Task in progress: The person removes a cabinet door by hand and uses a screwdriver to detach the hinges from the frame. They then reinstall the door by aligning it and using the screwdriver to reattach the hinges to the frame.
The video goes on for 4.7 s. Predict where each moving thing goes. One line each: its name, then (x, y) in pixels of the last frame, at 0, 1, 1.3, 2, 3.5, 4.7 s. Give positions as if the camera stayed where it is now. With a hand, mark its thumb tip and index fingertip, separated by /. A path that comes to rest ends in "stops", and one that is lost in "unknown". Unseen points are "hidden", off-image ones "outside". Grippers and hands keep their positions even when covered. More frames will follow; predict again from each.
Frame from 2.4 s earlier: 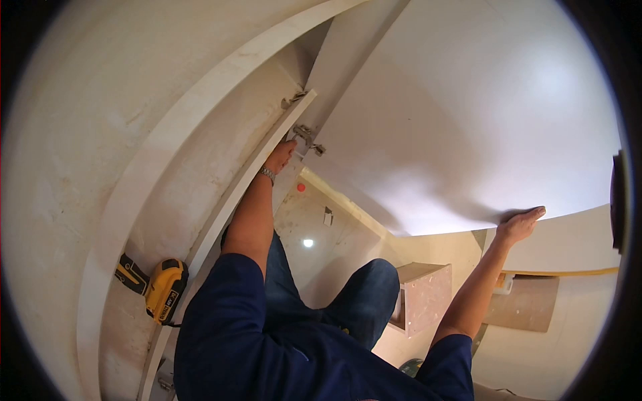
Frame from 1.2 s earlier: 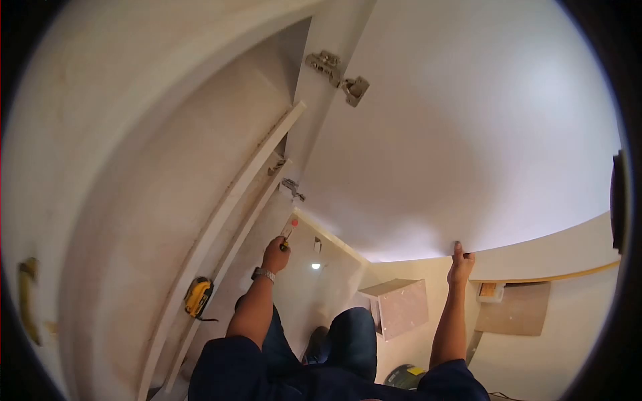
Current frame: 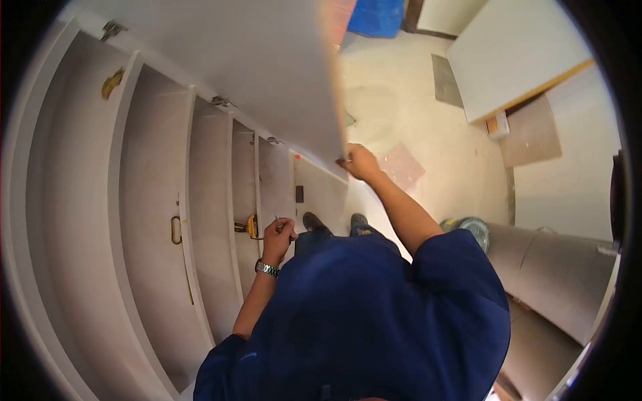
tall cabinet door: (266, 65) (153, 167) (154, 172) (146, 190) (145, 183) (146, 185)
yellow and black screwdriver: (280, 227) (241, 235) (229, 238) (219, 242) (222, 241) (234, 233)
left hand: (292, 222)/(293, 223) (252, 225)/(249, 225) (238, 227)/(237, 228) (224, 232)/(223, 233) (227, 233)/(226, 233) (224, 224)/(230, 230)
right hand: (339, 162)/(344, 155) (271, 247)/(262, 218) (260, 247)/(249, 222) (378, 203)/(390, 196) (351, 218)/(362, 211) (333, 128)/(341, 128)

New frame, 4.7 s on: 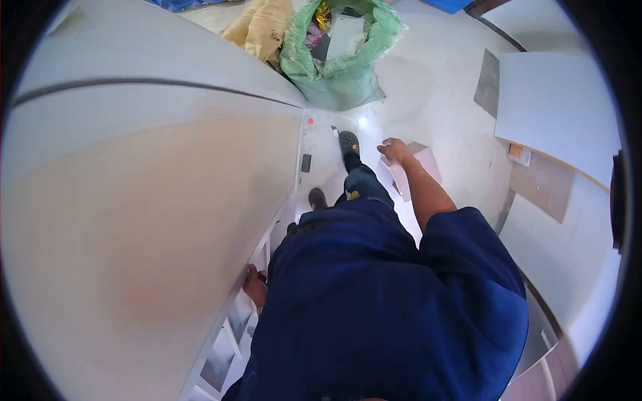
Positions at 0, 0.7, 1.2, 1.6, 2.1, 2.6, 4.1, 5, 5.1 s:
tall cabinet door: (145, 221) (141, 239) (129, 217) (74, 201) (153, 340) (341, 365) outside outside outside
yellow and black screwdriver: (261, 275) (261, 276) (247, 275) (243, 277) (272, 289) (300, 267) (227, 124) stops
left hand: (249, 264)/(255, 269) (253, 268)/(251, 270) (256, 270)/(254, 269) (252, 274)/(249, 271) (283, 290)/(282, 288) (310, 271)/(310, 263) (232, 124)/(236, 126) stops
right hand: (377, 149)/(385, 146) (372, 128)/(378, 125) (334, 190)/(340, 176) (264, 318)/(252, 298) (253, 334)/(248, 346) (321, 327)/(315, 323) (478, 208)/(481, 201) (479, 201)/(487, 190) (480, 200)/(487, 190)

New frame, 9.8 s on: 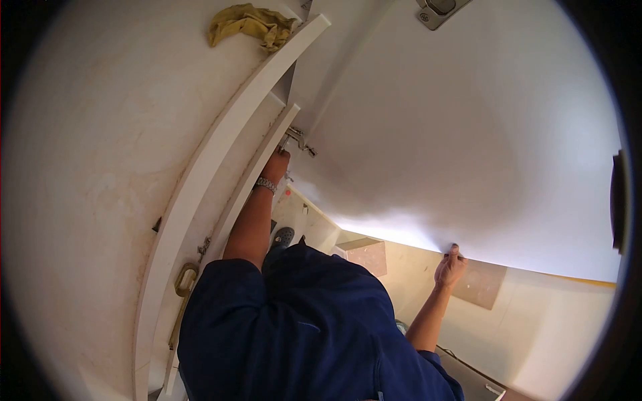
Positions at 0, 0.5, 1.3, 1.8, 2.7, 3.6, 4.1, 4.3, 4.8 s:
tall cabinet door: (456, 125) (459, 126) (459, 125) (457, 128) (459, 125) (492, 88) (503, 92) (503, 91) (496, 90)
yellow and black screwdriver: (281, 150) (283, 148) (280, 148) (279, 147) (279, 148) (361, 5) outside outside outside
left hand: (286, 151)/(279, 152) (287, 149)/(278, 151) (285, 148)/(275, 150) (285, 151)/(278, 152) (285, 153)/(277, 152) (370, 23)/outside outside outside outside
right hand: (454, 247)/(458, 241) (455, 247)/(458, 243) (455, 248)/(457, 243) (453, 249)/(455, 243) (457, 246)/(456, 243) (483, 226)/(480, 216) (490, 232)/(484, 219) stops

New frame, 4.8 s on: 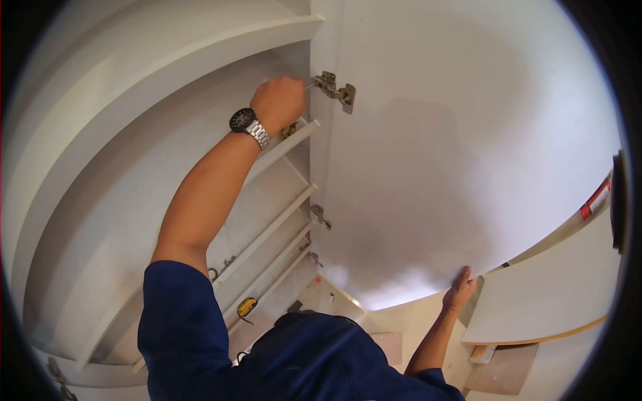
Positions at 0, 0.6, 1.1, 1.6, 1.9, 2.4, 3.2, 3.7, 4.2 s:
tall cabinet door: (446, 145) (451, 143) (450, 143) (452, 143) (452, 145) (454, 149) (472, 128) (469, 165) (385, 254)
right hand: (468, 268)/(468, 260) (468, 268)/(467, 262) (470, 268)/(468, 262) (470, 269)/(468, 262) (469, 270)/(466, 265) (467, 271)/(468, 264) (459, 287)/(458, 282) (430, 324)/(431, 316) (335, 370)/(346, 360)

